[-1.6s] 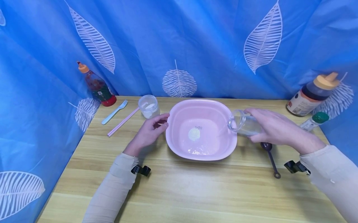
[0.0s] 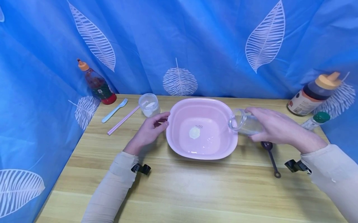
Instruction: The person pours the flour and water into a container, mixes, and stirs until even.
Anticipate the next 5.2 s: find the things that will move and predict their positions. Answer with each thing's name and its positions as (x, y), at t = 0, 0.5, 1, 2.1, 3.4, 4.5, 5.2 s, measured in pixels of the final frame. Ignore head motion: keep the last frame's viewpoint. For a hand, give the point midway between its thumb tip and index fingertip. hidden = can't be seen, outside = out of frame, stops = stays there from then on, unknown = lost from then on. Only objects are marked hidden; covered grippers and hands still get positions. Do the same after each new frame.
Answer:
tall clear plastic cup: (248, 123) (247, 122) (247, 122) (247, 123) (247, 122) (260, 114) (281, 106)
right hand: (249, 123) (248, 124) (248, 123) (248, 123) (248, 123) (256, 110) (280, 98)

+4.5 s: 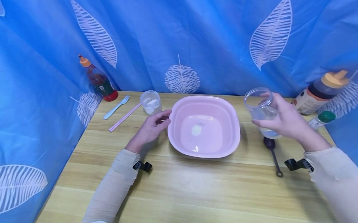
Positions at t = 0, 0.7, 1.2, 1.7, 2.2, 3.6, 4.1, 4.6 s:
tall clear plastic cup: (264, 113) (286, 105) (288, 104) (285, 104) (284, 101) stops
right hand: (260, 109) (285, 96) (289, 95) (288, 95) (287, 92) (297, 112) (300, 128) (291, 151)

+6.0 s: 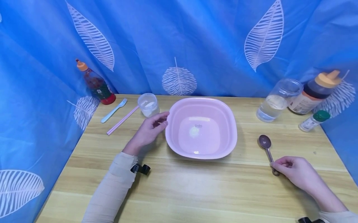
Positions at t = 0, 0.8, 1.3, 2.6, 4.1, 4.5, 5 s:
brown plastic spoon: (269, 154) (267, 150) (272, 132) (218, 121) (205, 126) stops
right hand: (276, 166) (278, 160) (284, 143) (230, 123) (213, 122) (215, 120) (214, 124)

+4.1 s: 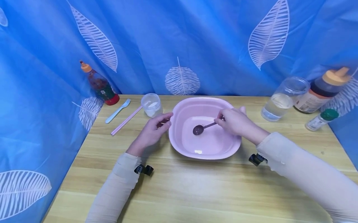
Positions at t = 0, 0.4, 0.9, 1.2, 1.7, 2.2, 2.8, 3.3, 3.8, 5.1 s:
brown plastic spoon: (208, 126) (209, 125) (208, 126) (208, 126) (214, 126) (206, 125) (214, 129) (205, 125) (217, 125) (215, 124)
right hand: (217, 122) (219, 120) (217, 124) (217, 123) (223, 122) (216, 121) (223, 124) (215, 121) (225, 120) (224, 119)

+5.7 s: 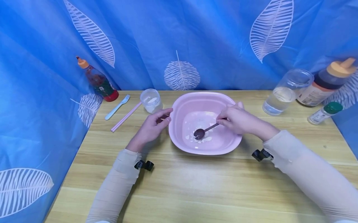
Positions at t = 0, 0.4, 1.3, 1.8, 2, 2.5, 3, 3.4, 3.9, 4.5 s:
brown plastic spoon: (209, 128) (212, 122) (212, 119) (202, 123) (203, 126) (215, 129) (208, 122) (213, 118) (206, 123) (216, 112)
right hand: (218, 124) (221, 117) (221, 115) (212, 123) (213, 124) (224, 125) (219, 120) (223, 116) (216, 120) (224, 113)

